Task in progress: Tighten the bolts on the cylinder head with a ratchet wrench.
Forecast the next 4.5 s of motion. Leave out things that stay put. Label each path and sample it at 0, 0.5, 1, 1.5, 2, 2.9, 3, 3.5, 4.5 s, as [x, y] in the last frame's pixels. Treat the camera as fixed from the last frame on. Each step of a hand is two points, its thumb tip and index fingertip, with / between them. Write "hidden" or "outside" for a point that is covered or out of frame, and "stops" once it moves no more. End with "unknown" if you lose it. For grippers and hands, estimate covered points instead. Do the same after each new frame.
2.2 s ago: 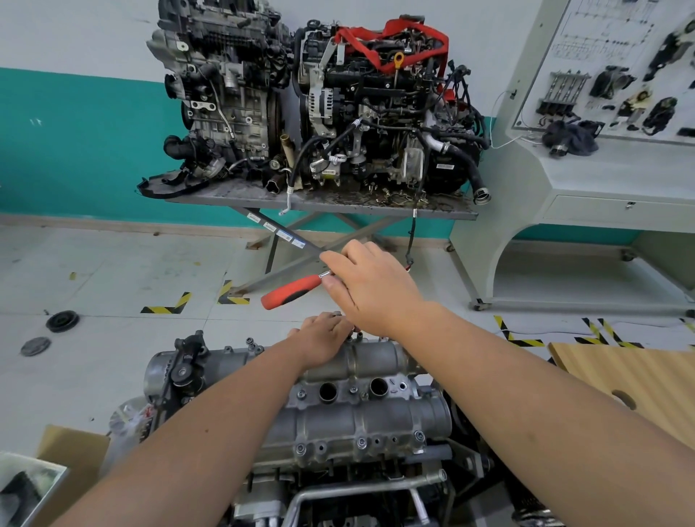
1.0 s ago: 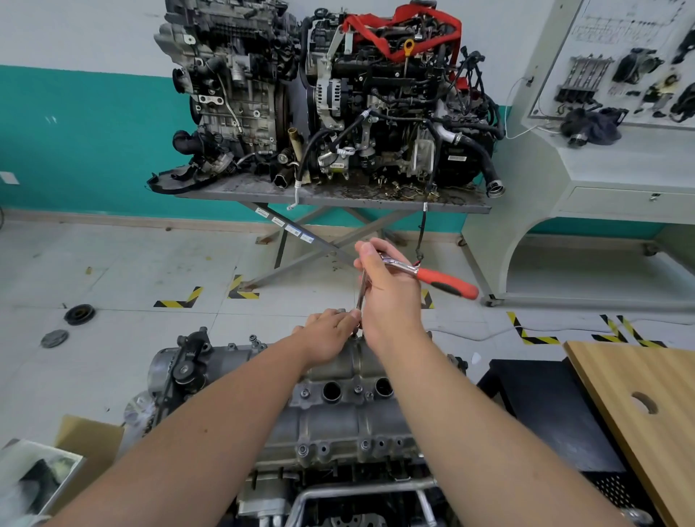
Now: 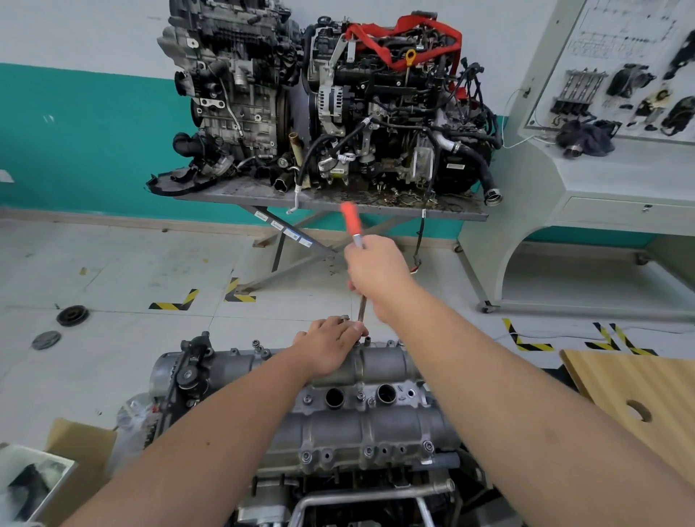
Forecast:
red-handled ratchet wrench: [355, 229] [347, 231] [319, 243] [314, 253] [313, 279] [422, 278] [415, 295] [311, 291] [421, 285]
left hand: [357, 323]/[365, 334] [357, 322]/[363, 327] [356, 323]/[364, 328] [359, 323]/[364, 328] [360, 323]/[364, 328] [359, 322]/[366, 330] [359, 323]/[365, 329] [354, 322]/[359, 305] [401, 279]/[389, 274]
right hand: [350, 251]/[346, 262] [345, 244]/[342, 259] [330, 246]/[346, 260] [329, 262]/[329, 274] [352, 273]/[331, 278] [376, 261]/[373, 257] [375, 272]/[368, 252] [351, 283]/[349, 270] [347, 343]/[357, 323]

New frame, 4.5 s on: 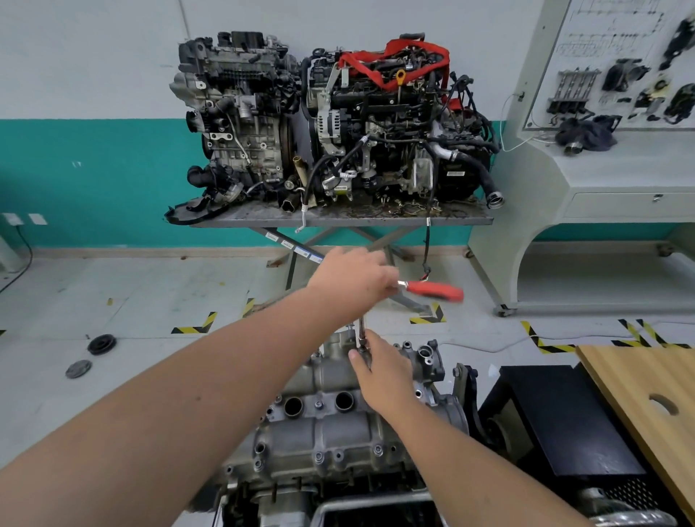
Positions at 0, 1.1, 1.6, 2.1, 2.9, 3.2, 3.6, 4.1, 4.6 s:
red-handled ratchet wrench: [416, 287] [323, 286] [349, 246] [399, 294] [329, 264] [347, 252] [421, 293] [371, 334] [324, 272]
left hand: [396, 283]/[385, 279] [363, 268]/[375, 276] [360, 266]/[368, 270] [391, 292]/[364, 291] [355, 254]/[378, 273] [366, 263]/[376, 285] [403, 292]/[382, 291] [387, 292]/[392, 269] [356, 263]/[390, 293]
right hand: [353, 349]/[362, 330] [352, 352]/[365, 329] [352, 350]/[361, 334] [351, 353]/[360, 333] [352, 353]/[363, 334] [352, 353]/[364, 333] [352, 354]/[363, 332] [359, 366]/[356, 348] [351, 353]/[364, 332]

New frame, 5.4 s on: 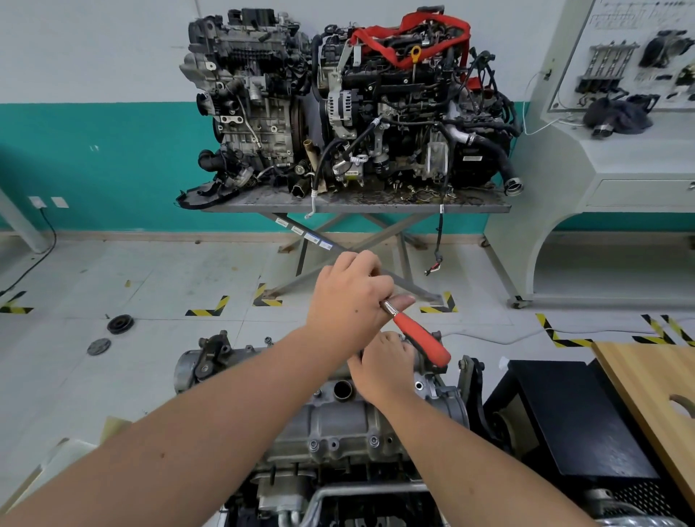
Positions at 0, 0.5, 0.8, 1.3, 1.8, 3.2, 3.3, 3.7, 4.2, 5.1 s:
red-handled ratchet wrench: [406, 324] [342, 322] [313, 307] [315, 269] [404, 247] [335, 242] [359, 235] [386, 337] [316, 290] [416, 312]
left hand: [405, 293]/[377, 299] [355, 270]/[360, 254] [325, 258]/[335, 246] [355, 249]/[376, 265] [384, 255]/[374, 272] [361, 259]/[371, 277] [369, 260]/[375, 276] [404, 302]/[380, 293] [349, 261]/[380, 261] [395, 289]/[375, 289]
right hand: [354, 341]/[363, 337] [353, 346]/[358, 326] [352, 342]/[362, 326] [354, 340]/[365, 321] [353, 341]/[365, 319] [351, 341]/[366, 320] [351, 341]/[366, 319] [350, 344]/[360, 340] [355, 348]/[365, 327] [352, 342]/[363, 330]

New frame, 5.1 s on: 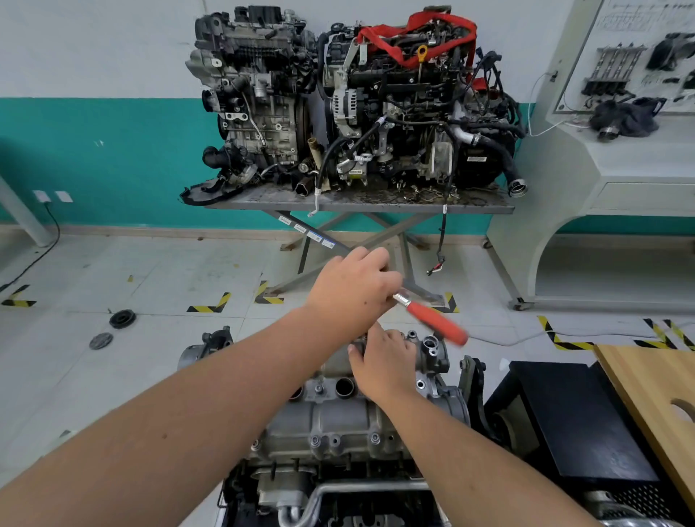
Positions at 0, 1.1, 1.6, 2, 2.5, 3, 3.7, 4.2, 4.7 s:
red-handled ratchet wrench: [419, 311] [338, 243] [425, 302] [417, 313] [340, 317] [319, 271] [425, 300] [347, 334] [314, 286]
left hand: [399, 287]/[378, 287] [364, 258]/[374, 273] [397, 286]/[383, 288] [416, 286]/[376, 294] [366, 268]/[381, 249] [357, 252]/[370, 262] [398, 290]/[378, 290] [377, 293]/[383, 259] [347, 266]/[383, 275]
right hand: [354, 340]/[366, 327] [352, 339]/[369, 318] [353, 342]/[365, 327] [359, 345]/[362, 344] [355, 345]/[361, 325] [349, 341]/[369, 318] [351, 342]/[365, 327] stops

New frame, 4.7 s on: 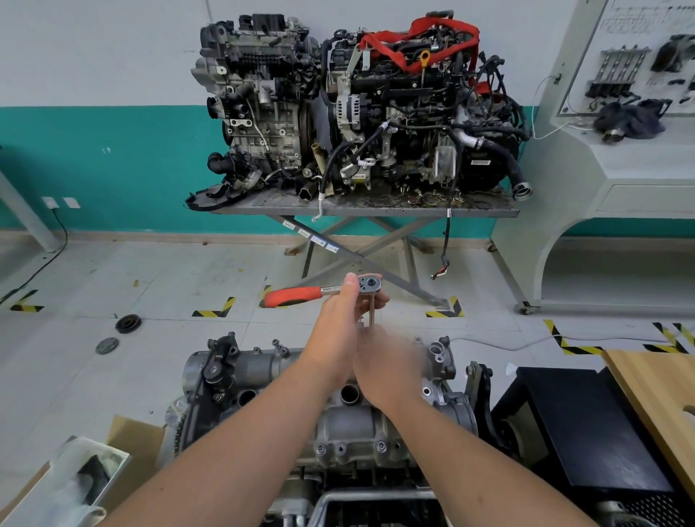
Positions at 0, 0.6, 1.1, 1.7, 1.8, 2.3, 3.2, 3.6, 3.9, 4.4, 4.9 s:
red-handled ratchet wrench: [319, 292] [345, 248] [431, 296] [348, 334] [341, 329] [323, 267] [374, 344] [311, 309] [315, 265] [415, 260] [329, 317]
left hand: [352, 273]/[388, 281] [368, 271]/[374, 285] [402, 293]/[386, 293] [369, 288]/[371, 257] [360, 280]/[364, 254] [358, 265]/[374, 282] [397, 308]/[397, 279] [335, 262]/[358, 254] [353, 254]/[372, 278] [392, 275]/[379, 287] [344, 263]/[359, 255]

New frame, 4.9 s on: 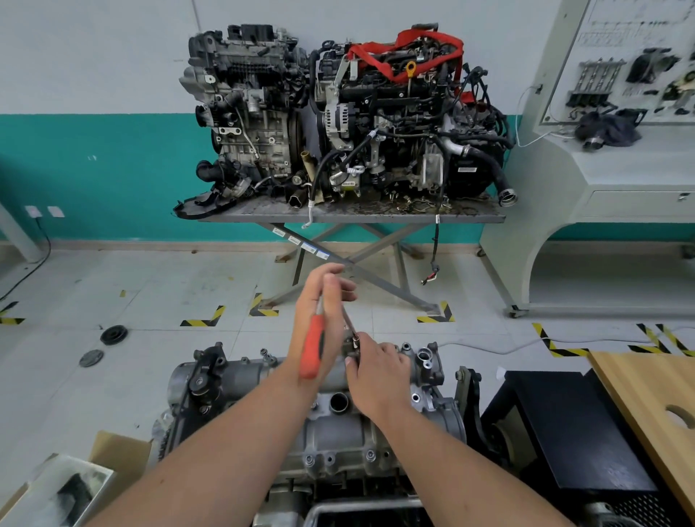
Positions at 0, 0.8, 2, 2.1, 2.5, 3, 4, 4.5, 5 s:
red-handled ratchet wrench: [316, 325] [352, 247] [301, 297] [304, 283] [359, 248] [396, 340] [319, 260] [412, 279] [355, 354]
left hand: [331, 271]/[346, 263] [361, 265]/[367, 285] [331, 272]/[368, 286] [336, 271]/[365, 288] [359, 268]/[361, 288] [390, 313]/[364, 300] [346, 271]/[358, 282] [384, 281]/[365, 294] [374, 307]/[368, 274]

